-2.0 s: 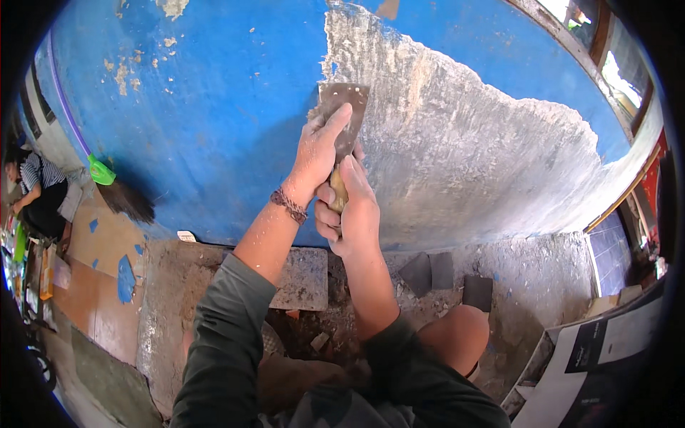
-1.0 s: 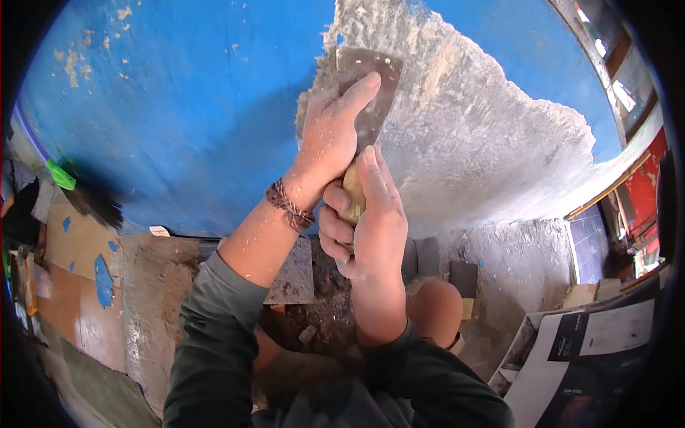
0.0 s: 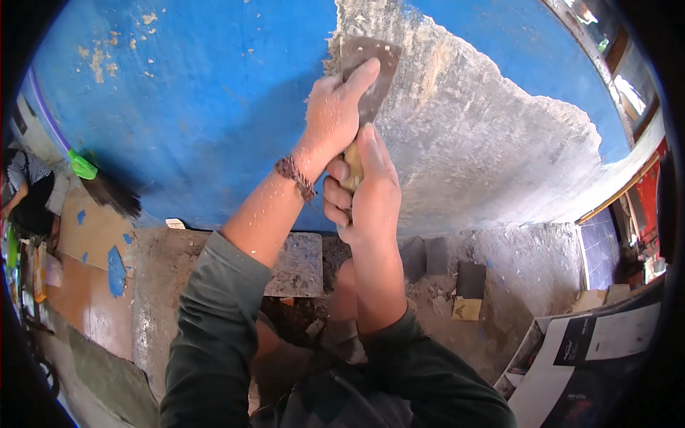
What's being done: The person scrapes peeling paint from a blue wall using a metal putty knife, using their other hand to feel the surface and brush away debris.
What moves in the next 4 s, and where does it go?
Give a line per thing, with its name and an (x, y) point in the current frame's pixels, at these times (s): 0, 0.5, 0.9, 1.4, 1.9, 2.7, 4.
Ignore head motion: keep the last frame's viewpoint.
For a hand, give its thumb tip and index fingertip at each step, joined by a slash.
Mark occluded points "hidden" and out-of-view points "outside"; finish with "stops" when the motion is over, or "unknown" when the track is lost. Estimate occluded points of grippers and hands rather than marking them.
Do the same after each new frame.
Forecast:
metal putty knife: (364, 102) (358, 85) (346, 150) (355, 134) (361, 142) (368, 129) (331, 151)
left hand: (372, 67)/(372, 89) (363, 60)/(365, 76) (349, 132)/(355, 147) (318, 147)/(340, 163) (350, 180)/(362, 196) (362, 163)/(373, 182) (323, 201)/(331, 215)
right hand: (370, 133)/(348, 138) (368, 128)/(344, 129) (356, 175)/(336, 183) (346, 142)/(339, 143) (357, 119)/(354, 129) (360, 104)/(357, 113) (322, 134)/(320, 151)

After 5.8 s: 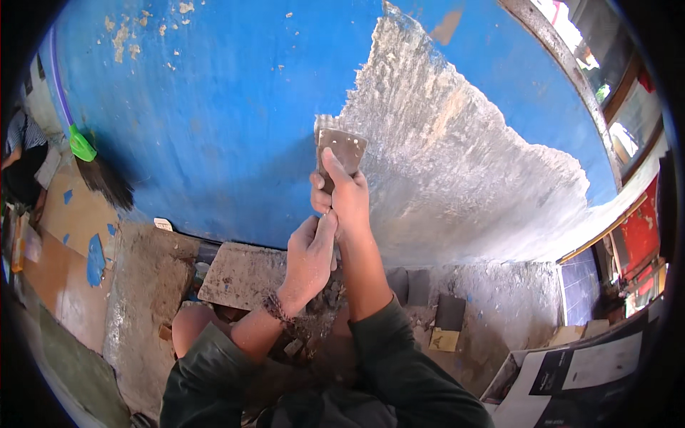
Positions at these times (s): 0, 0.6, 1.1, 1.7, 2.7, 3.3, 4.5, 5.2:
metal putty knife: (337, 171) (341, 154) (342, 174) (346, 151) (353, 128) (359, 132) (359, 126) (354, 121)
left hand: (332, 204)/(337, 226) (341, 196)/(342, 226) (346, 202)/(348, 230) (351, 188)/(350, 217) (346, 177)/(344, 206) (359, 173)/(357, 198) (364, 162)/(362, 189) (363, 159)/(363, 181)
right hand: (332, 141)/(327, 152) (340, 131)/(332, 143) (343, 141)/(339, 155) (348, 121)/(343, 135) (349, 107)/(339, 118) (354, 105)/(348, 119) (354, 94)/(352, 110) (350, 91)/(343, 104)

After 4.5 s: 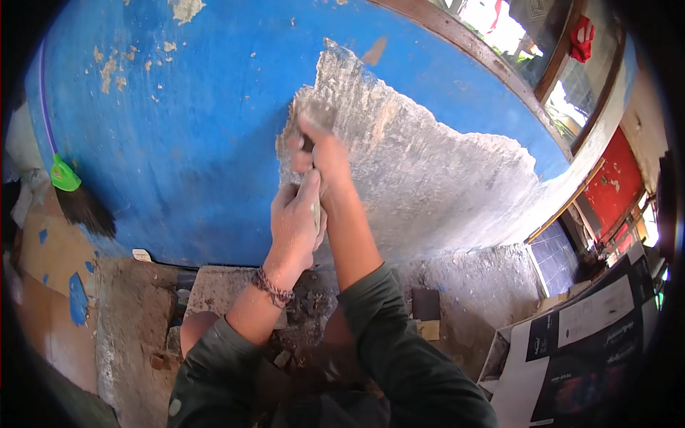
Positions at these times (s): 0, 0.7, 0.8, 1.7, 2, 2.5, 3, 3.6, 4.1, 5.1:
metal putty knife: (311, 139) (307, 136) (310, 145) (318, 88) (319, 112) (333, 78) (328, 91) (326, 90) (322, 78) (315, 88)
left hand: (317, 166)/(319, 189) (317, 164)/(320, 184) (316, 164)/(320, 183) (327, 121)/(330, 144) (328, 135)/(329, 158) (336, 107)/(337, 133) (332, 108)/(337, 138) (332, 101)/(337, 130) (322, 95)/(327, 125) (318, 108)/(317, 136)
right hand: (305, 115)/(305, 127) (302, 113)/(297, 123) (303, 112)/(297, 124) (315, 65)/(306, 80) (314, 78)/(308, 94) (326, 55)/(318, 70) (323, 62)/(317, 75) (318, 55)/(313, 66) (315, 50)/(308, 60) (311, 53)/(302, 67)

